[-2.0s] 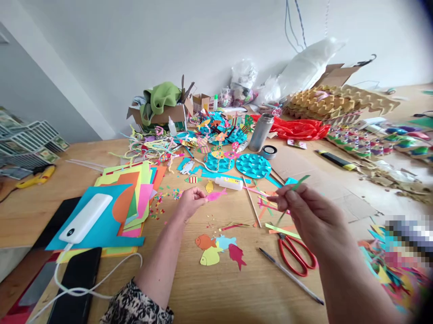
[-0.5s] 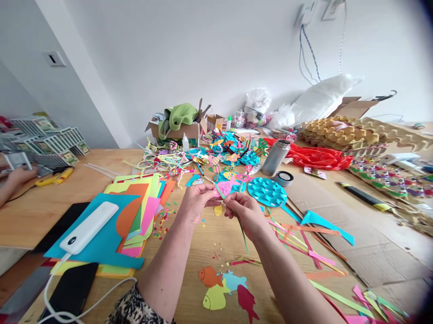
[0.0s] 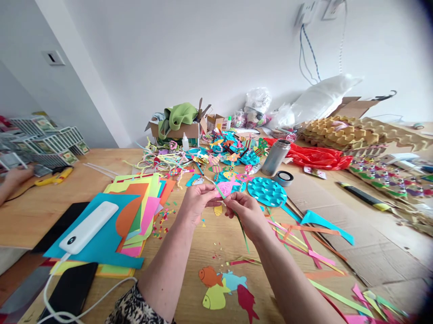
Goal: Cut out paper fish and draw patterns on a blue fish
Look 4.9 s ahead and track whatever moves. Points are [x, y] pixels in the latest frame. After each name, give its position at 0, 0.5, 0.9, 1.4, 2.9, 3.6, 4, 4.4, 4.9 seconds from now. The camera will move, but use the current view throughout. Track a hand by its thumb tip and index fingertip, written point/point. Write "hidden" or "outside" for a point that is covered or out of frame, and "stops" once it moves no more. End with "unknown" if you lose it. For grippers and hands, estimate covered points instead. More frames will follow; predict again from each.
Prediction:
thin green paper strip: [235, 214] [235, 215] [236, 215] [228, 199] stops
left hand: [224, 192]/[221, 190] [224, 191]/[220, 191] [223, 189]/[218, 191] [227, 193]/[225, 195] [226, 196]/[224, 197] [226, 196]/[223, 198] [225, 195]/[221, 197] [224, 192]/[220, 195] [229, 197]/[225, 198]

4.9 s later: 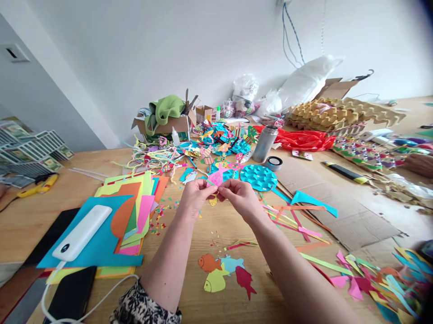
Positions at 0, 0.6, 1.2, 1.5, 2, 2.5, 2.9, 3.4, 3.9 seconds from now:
thin green paper strip: [217, 188] [219, 188] [221, 187] [224, 177] [229, 178] [227, 173] [229, 181] [229, 199] [218, 185]
left hand: [220, 187]/[217, 188] [221, 186]/[218, 187] [221, 183]/[218, 185] [221, 183]/[218, 183] [223, 185]/[221, 184] [211, 179]/[209, 179] [217, 184]/[215, 182] [214, 182]/[211, 182] [211, 181]/[210, 179]
right hand: [216, 188]/[220, 193] [217, 187]/[221, 192] [222, 182]/[224, 189] [226, 177]/[225, 180] [228, 177]/[227, 182] [230, 175]/[227, 176] [221, 182]/[223, 178] [217, 184]/[221, 189] [220, 181]/[222, 186]

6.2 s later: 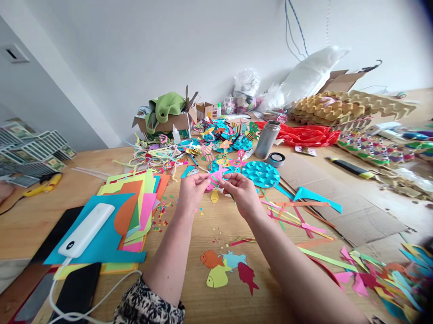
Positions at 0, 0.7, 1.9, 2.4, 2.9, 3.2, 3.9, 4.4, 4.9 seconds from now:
right hand: [218, 180]/[225, 178] [217, 180]/[225, 179] [216, 181]/[223, 180] [215, 180]/[221, 183] [213, 184]/[218, 187] [213, 184]/[220, 189] stops

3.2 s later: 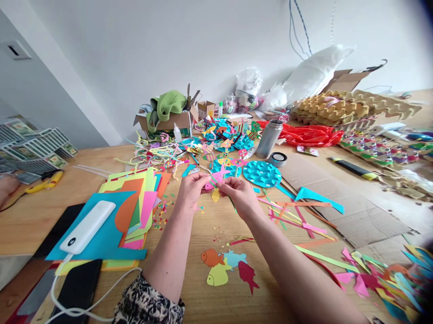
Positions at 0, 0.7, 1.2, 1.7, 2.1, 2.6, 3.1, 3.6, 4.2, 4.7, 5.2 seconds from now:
pink paper fish: [216, 178] [217, 180] [217, 180] [216, 180] [226, 171] [224, 172] [214, 180] [214, 180] [213, 179] stops
thin green paper strip: [215, 181] [216, 183] [217, 183] [216, 182] [224, 173] [223, 175] [214, 182] [214, 183] stops
left hand: [213, 177]/[211, 178] [216, 179]/[214, 180] [215, 179]/[213, 180] [216, 178]/[213, 180] [189, 159]/[199, 166] [184, 161]/[193, 165] [213, 175]/[209, 176] [213, 177]/[212, 179] [213, 177]/[212, 180] [214, 178]/[211, 182] [218, 184]/[214, 186]
right hand: [215, 183]/[221, 188] [216, 184]/[222, 188] [217, 185]/[222, 189] [218, 186]/[222, 189] [227, 178]/[231, 182] [224, 178]/[227, 182] [216, 185]/[219, 189] stops

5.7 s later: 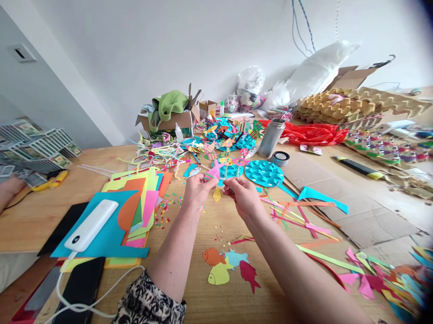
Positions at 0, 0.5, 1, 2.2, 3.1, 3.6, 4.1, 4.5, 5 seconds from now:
pink paper fish: [214, 173] [220, 181] [220, 181] [219, 183] [221, 183] [219, 184] [219, 184] [216, 184] [214, 183]
thin green paper strip: [221, 182] [225, 172] [226, 172] [218, 180] [219, 182] [219, 183] [219, 183] [217, 183] [214, 183]
left hand: [220, 180]/[217, 180] [226, 187]/[223, 185] [219, 180]/[220, 178] [213, 183]/[218, 178] [220, 181]/[219, 180] [218, 179]/[217, 180] [219, 179]/[217, 180] [216, 178]/[215, 179] [213, 177]/[212, 179]
right hand: [223, 179]/[226, 185] [227, 174]/[227, 177] [228, 174]/[227, 177] [218, 179]/[222, 171] [219, 180]/[227, 173] [220, 180]/[226, 174] stops

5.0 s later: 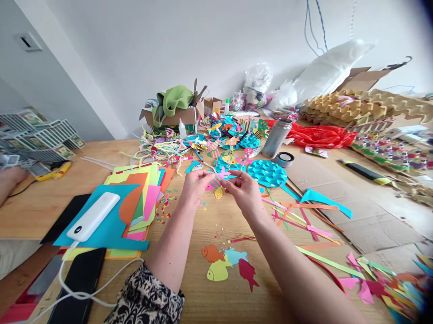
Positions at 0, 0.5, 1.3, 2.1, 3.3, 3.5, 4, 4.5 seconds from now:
left hand: [217, 174]/[215, 176] [217, 174]/[215, 176] [217, 174]/[215, 175] [218, 177]/[217, 177] [222, 179]/[219, 183] stops
right hand: [220, 178]/[227, 174] [220, 179]/[221, 183] [221, 181]/[222, 187] stops

